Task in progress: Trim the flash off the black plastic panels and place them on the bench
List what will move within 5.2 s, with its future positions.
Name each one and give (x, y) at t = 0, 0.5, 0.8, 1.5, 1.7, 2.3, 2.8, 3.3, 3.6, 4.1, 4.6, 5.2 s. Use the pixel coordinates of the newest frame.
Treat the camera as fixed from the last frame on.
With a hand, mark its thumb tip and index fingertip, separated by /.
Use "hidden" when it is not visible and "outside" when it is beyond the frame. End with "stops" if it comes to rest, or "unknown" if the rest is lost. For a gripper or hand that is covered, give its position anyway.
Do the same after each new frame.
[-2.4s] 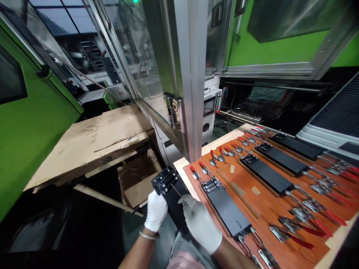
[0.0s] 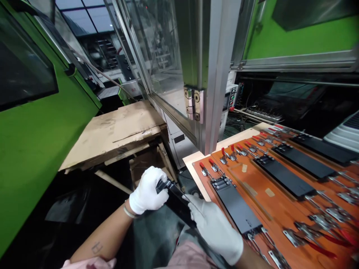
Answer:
black plastic panel: (178, 204) (176, 199) (175, 197) (176, 197) (176, 196) (180, 197) (179, 200) (176, 199) (174, 198) (177, 196) (179, 196) (181, 194)
thin metal trimming knife: (186, 199) (182, 201) (185, 188) (185, 188) (186, 189) (185, 195) (183, 200) (184, 193) (181, 196) (183, 194) (184, 193) (182, 199)
left hand: (161, 191)/(163, 187) (162, 191)/(164, 187) (163, 188)/(164, 186) (165, 190)/(165, 188) (164, 190)/(165, 189) (167, 190)/(171, 187) (166, 191)/(170, 186) (162, 197)/(163, 194) (162, 197)/(162, 196) (165, 196)/(166, 195) (167, 195)/(168, 193) (167, 193)/(169, 190)
right hand: (191, 202)/(181, 198) (186, 205)/(184, 215) (191, 195)/(189, 201) (194, 196)/(191, 201) (194, 195)/(191, 202) (194, 200)/(190, 203) (190, 204)/(188, 210) (191, 196)/(182, 204) (187, 201)/(178, 209) (187, 202)/(179, 212) stops

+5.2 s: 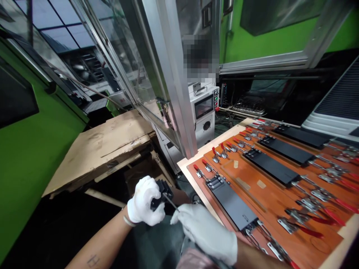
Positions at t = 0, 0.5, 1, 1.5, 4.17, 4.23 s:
black plastic panel: (172, 202) (172, 201) (175, 201) (175, 199) hidden (140, 188)
thin metal trimming knife: (174, 206) (177, 204) (181, 202) (183, 201) (174, 201) (174, 199)
left hand: (159, 203)/(159, 200) (160, 200)/(160, 197) (163, 196)/(165, 194) (162, 197)/(164, 196) unknown
right hand: (180, 211)/(174, 221) (183, 209)/(176, 219) (188, 207)/(185, 215) (191, 201)/(190, 215) (182, 205)/(174, 209) (182, 205)/(172, 206)

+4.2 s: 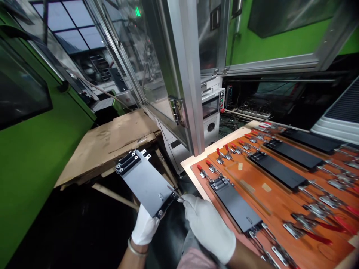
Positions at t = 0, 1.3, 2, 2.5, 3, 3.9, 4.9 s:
black plastic panel: (146, 183) (146, 179) (146, 177) (147, 176) (157, 180) (173, 189) (178, 189)
thin metal trimming knife: (179, 196) (176, 198) (174, 202) (172, 199) (186, 198) (188, 208) (203, 204)
left hand: (165, 203)/(169, 192) (165, 197)/(167, 189) (168, 192)/(169, 183) (169, 192)/(169, 182) (168, 202)/(165, 202) (174, 205)/(168, 211) (177, 206)/(171, 213)
right hand: (187, 201)/(177, 202) (185, 204)/(177, 204) (181, 206)/(173, 211) (179, 208)/(170, 211) (195, 202)/(183, 198) (208, 204)/(195, 210) (213, 207)/(198, 211)

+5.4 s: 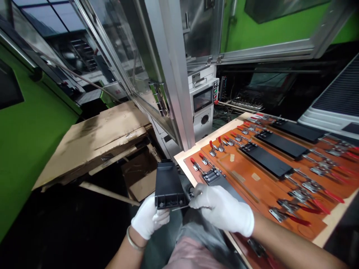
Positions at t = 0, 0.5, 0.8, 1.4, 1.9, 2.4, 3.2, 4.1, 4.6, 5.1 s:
black plastic panel: (169, 185) (170, 184) (171, 183) (173, 184) (175, 183) (177, 182) (151, 180) (141, 180) stops
thin metal trimming knife: (185, 207) (197, 199) (197, 199) (180, 209) (184, 198) (180, 207) (203, 202) (180, 210) (180, 206) (182, 209)
left hand: (169, 201)/(161, 208) (169, 200)/(163, 207) (170, 200)/(164, 207) (173, 200)/(167, 207) (175, 201)/(168, 207) (178, 198)/(171, 206) (169, 195)/(163, 211) (167, 198)/(163, 200) unknown
right hand: (204, 203)/(191, 210) (205, 201)/(191, 205) (207, 202)/(192, 205) (199, 206)/(185, 210) (202, 204)/(185, 204) (195, 204)/(182, 206) (208, 203)/(193, 199) (195, 215)/(182, 215) (195, 219)/(182, 209) (196, 217)/(182, 217)

